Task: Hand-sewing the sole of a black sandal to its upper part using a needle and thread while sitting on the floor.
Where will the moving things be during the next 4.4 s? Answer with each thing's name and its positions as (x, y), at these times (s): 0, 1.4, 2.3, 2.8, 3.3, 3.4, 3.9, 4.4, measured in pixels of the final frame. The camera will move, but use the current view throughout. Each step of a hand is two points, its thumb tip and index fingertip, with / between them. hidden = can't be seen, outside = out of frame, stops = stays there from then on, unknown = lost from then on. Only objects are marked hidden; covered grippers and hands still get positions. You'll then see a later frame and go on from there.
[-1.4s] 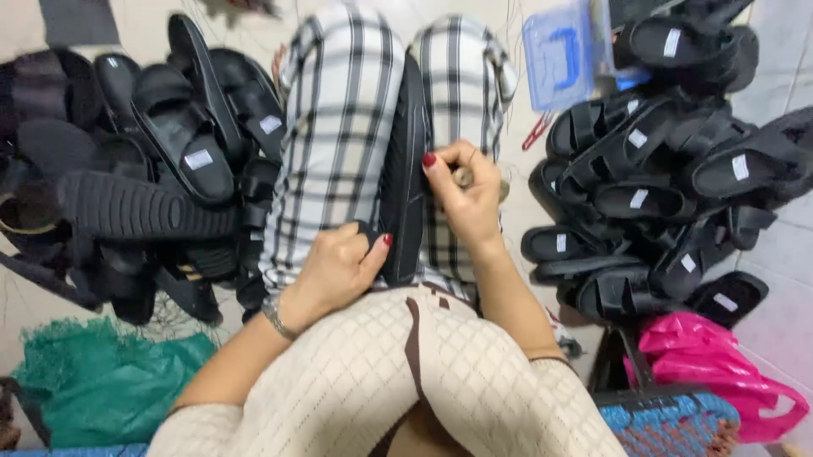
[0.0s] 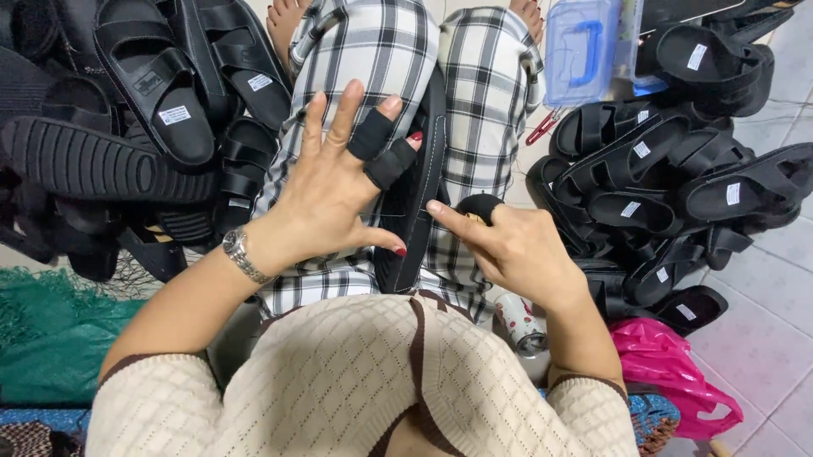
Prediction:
wooden-handled sewing awl: (473, 218) (442, 216) (501, 257) (599, 256) (495, 254) (505, 230) (540, 177) (478, 211)
thin sewing thread: (401, 217) (404, 203) (421, 219) (425, 214) (419, 223) (425, 225) (417, 213) (407, 209)
left hand: (401, 257)/(419, 136) (389, 219)/(393, 202) (416, 247)/(412, 180) (308, 174)/(258, 179) (386, 287)/(402, 284) (399, 247)/(420, 208) (312, 255)/(288, 263) (398, 253)/(418, 127)
right hand: (468, 233)/(434, 208) (447, 226)/(442, 212) (478, 278)/(470, 274) (603, 207)/(576, 204) (449, 251)/(445, 253) (463, 233)/(455, 240) (511, 174)/(532, 133) (472, 220)/(443, 201)

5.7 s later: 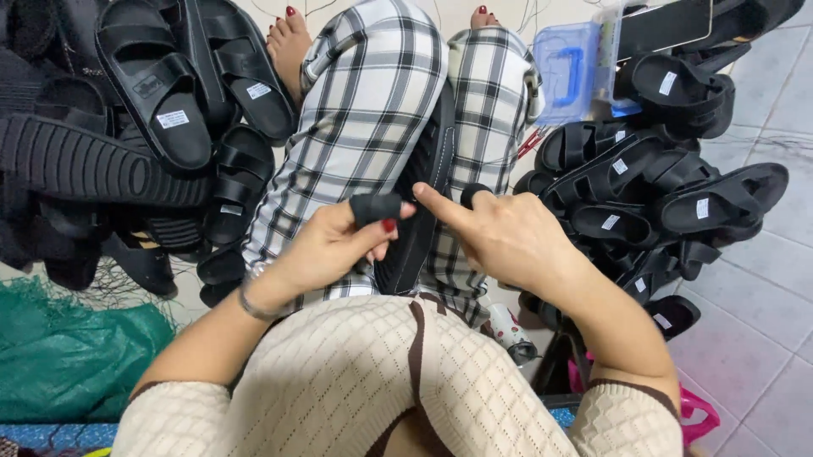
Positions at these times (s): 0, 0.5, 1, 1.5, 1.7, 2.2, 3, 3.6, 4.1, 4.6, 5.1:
wooden-handled sewing awl: (467, 211) (519, 254) (511, 248) (643, 231) (549, 224) (503, 214) (481, 210) (473, 206) (463, 201) (488, 225) (516, 235)
thin sewing thread: (409, 216) (437, 211) (442, 219) (436, 207) (435, 206) (431, 208) (413, 205) (413, 205) (425, 201) (426, 204) (441, 202)
left hand: (390, 226)/(406, 207) (429, 230)/(419, 177) (417, 236)/(412, 182) (260, 137)/(248, 123) (334, 163)/(286, 103) (411, 227)/(359, 218) (396, 232)/(403, 109) (429, 247)/(433, 141) (387, 247)/(400, 233) (426, 232)/(411, 203) (410, 230)/(393, 167)
right hand: (468, 223)/(418, 184) (526, 279)/(486, 234) (472, 264)/(470, 263) (650, 190)/(641, 182) (530, 226)/(516, 187) (467, 210)/(457, 217) (471, 223)/(449, 197) (475, 229)/(441, 191) (466, 220)/(461, 211) (490, 239)/(459, 213) (466, 250)/(467, 249)

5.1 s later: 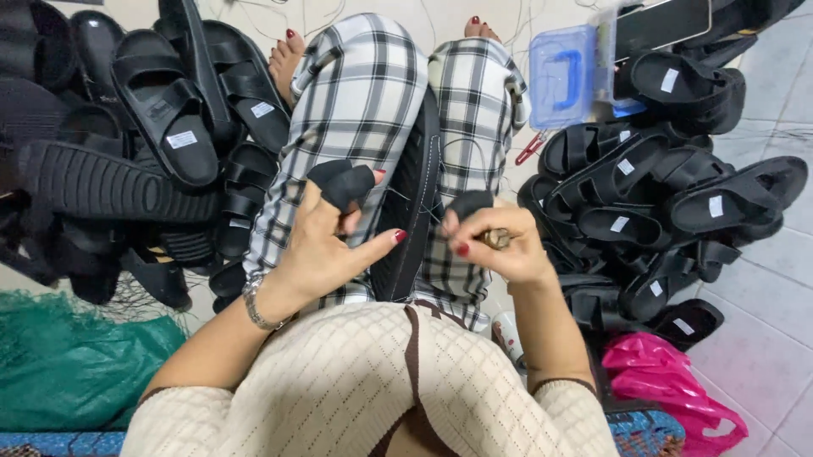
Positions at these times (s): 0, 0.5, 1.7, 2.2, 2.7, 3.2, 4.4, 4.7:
wooden-handled sewing awl: (495, 237) (474, 246) (491, 182) (480, 210) (480, 202) (455, 197) (507, 239) (483, 221)
thin sewing thread: (422, 208) (407, 202) (414, 211) (401, 206) (401, 206) (401, 206) (419, 200) (424, 198)
left hand: (395, 236)/(374, 176) (358, 202)/(356, 177) (388, 265)/(350, 276) (304, 167)/(272, 104) (408, 248)/(425, 134) (414, 246)/(407, 144) (415, 230)/(393, 168) (402, 231)/(384, 168)
right hand: (447, 254)/(449, 253) (462, 229)/(449, 207) (455, 157)/(455, 169) (468, 223)/(445, 194) (479, 217)/(435, 191) (450, 214)/(423, 187) (519, 259)/(485, 221) (438, 218)/(437, 210)

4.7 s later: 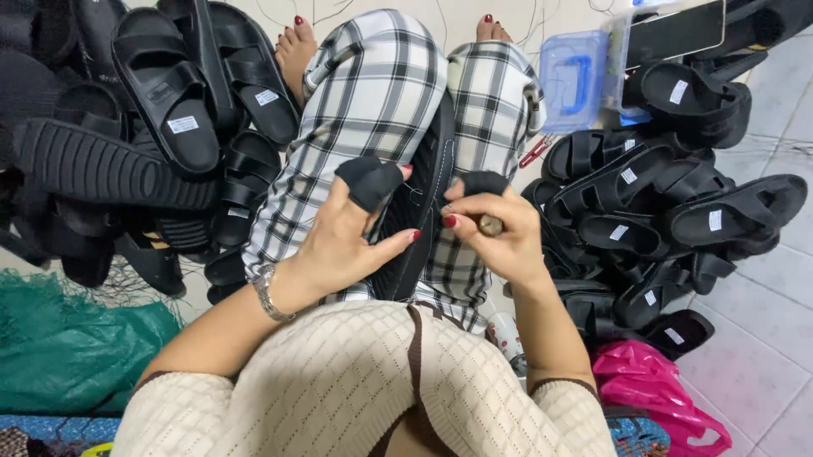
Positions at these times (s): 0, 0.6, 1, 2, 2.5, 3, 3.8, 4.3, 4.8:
wooden-handled sewing awl: (489, 225) (470, 211) (685, 167) (555, 238) (558, 217) (510, 231) (709, 221) (513, 210) (479, 186)
thin sewing thread: (429, 198) (427, 198) (426, 195) (423, 197) (413, 189) (414, 196) (403, 188) (433, 200) (420, 203)
left hand: (405, 230)/(391, 166) (411, 229)/(409, 175) (266, 152)/(241, 134) (408, 223)/(406, 184) (335, 185)/(320, 143) (395, 212)/(400, 178) (160, 136)/(119, 108) (405, 225)/(410, 197) (377, 253)/(342, 271)
right hand: (443, 219)/(443, 210) (442, 236)/(447, 234) (678, 140)/(668, 149) (518, 229)/(542, 215) (550, 213)/(564, 187) (494, 227)/(485, 207) (703, 207)/(747, 175) (483, 203)/(473, 217) (450, 169)/(463, 153)

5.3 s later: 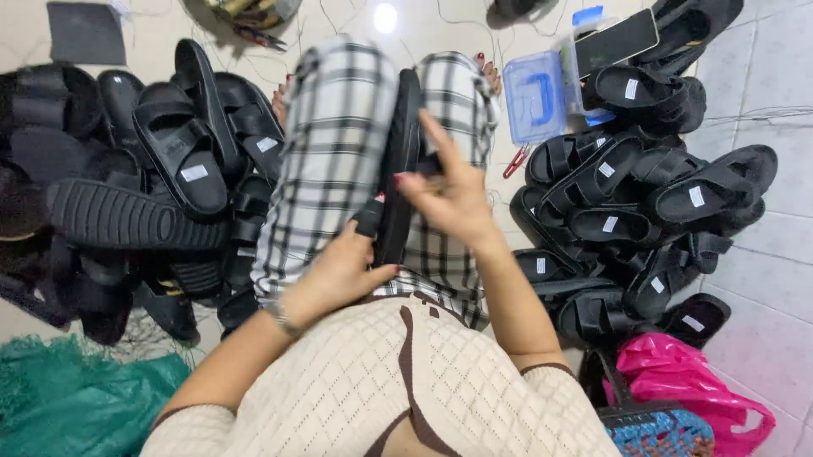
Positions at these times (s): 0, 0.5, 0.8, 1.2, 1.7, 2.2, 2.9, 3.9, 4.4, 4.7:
black sandal with white stitching: (399, 171) (401, 158) (404, 157) (407, 155) (406, 151) (412, 159) (414, 150) (414, 150) (407, 146) (407, 146)
wooden-handled sewing awl: (434, 178) (470, 194) (462, 185) (464, 184) (438, 175) (438, 183) (451, 188) (483, 189) (462, 200) (495, 200)
thin sewing thread: (402, 187) (398, 180) (398, 180) (398, 180) (398, 180) (404, 189) (411, 190) (424, 178) (400, 167) (406, 170)
left hand: (395, 272)/(382, 210) (369, 204)/(352, 104) (397, 218)/(408, 109) (403, 219)/(417, 109) (404, 195)/(368, 161) (411, 218)/(394, 202) (414, 236)/(410, 212) (388, 201)/(394, 190) (364, 173)/(368, 157) (384, 182)/(383, 164)
right hand: (401, 180)/(424, 116) (470, 204)/(445, 175) (457, 199)/(431, 174) (473, 204)/(431, 172) (432, 187)/(434, 164) (443, 189)/(429, 180) (457, 195)/(430, 173) (501, 197)/(456, 181) (432, 188)/(425, 184) (460, 209)/(457, 220)

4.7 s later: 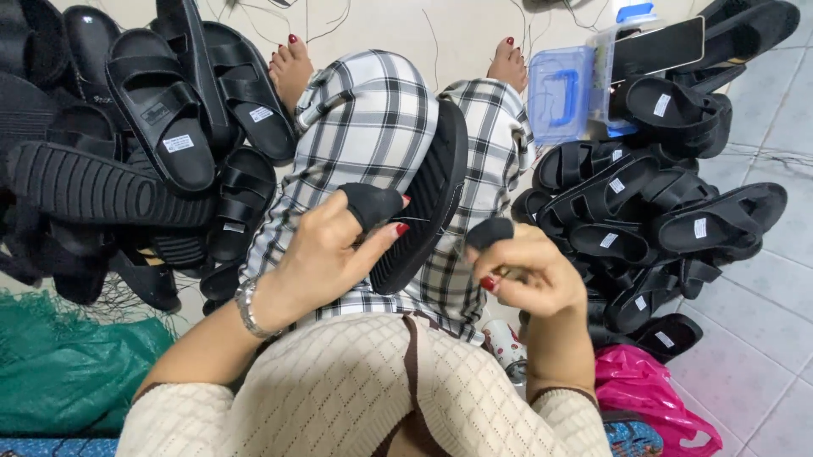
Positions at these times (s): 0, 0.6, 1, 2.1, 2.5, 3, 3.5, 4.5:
wooden-handled sewing awl: (513, 273) (612, 258) (480, 259) (486, 226) (489, 234) (468, 220) (467, 209) (517, 259)
left hand: (393, 229)/(393, 207) (280, 188)/(247, 193) (374, 262)/(332, 265) (403, 261)/(426, 138) (420, 257)/(443, 150) (421, 254)/(433, 144) (414, 242)/(361, 238) (404, 243)/(385, 187)
right hand: (475, 278)/(469, 286) (612, 210)/(618, 227) (445, 250)/(441, 242) (474, 237)/(451, 213) (492, 260)/(450, 215) (464, 233)/(442, 203) (476, 229)/(426, 183) (484, 278)/(498, 226)

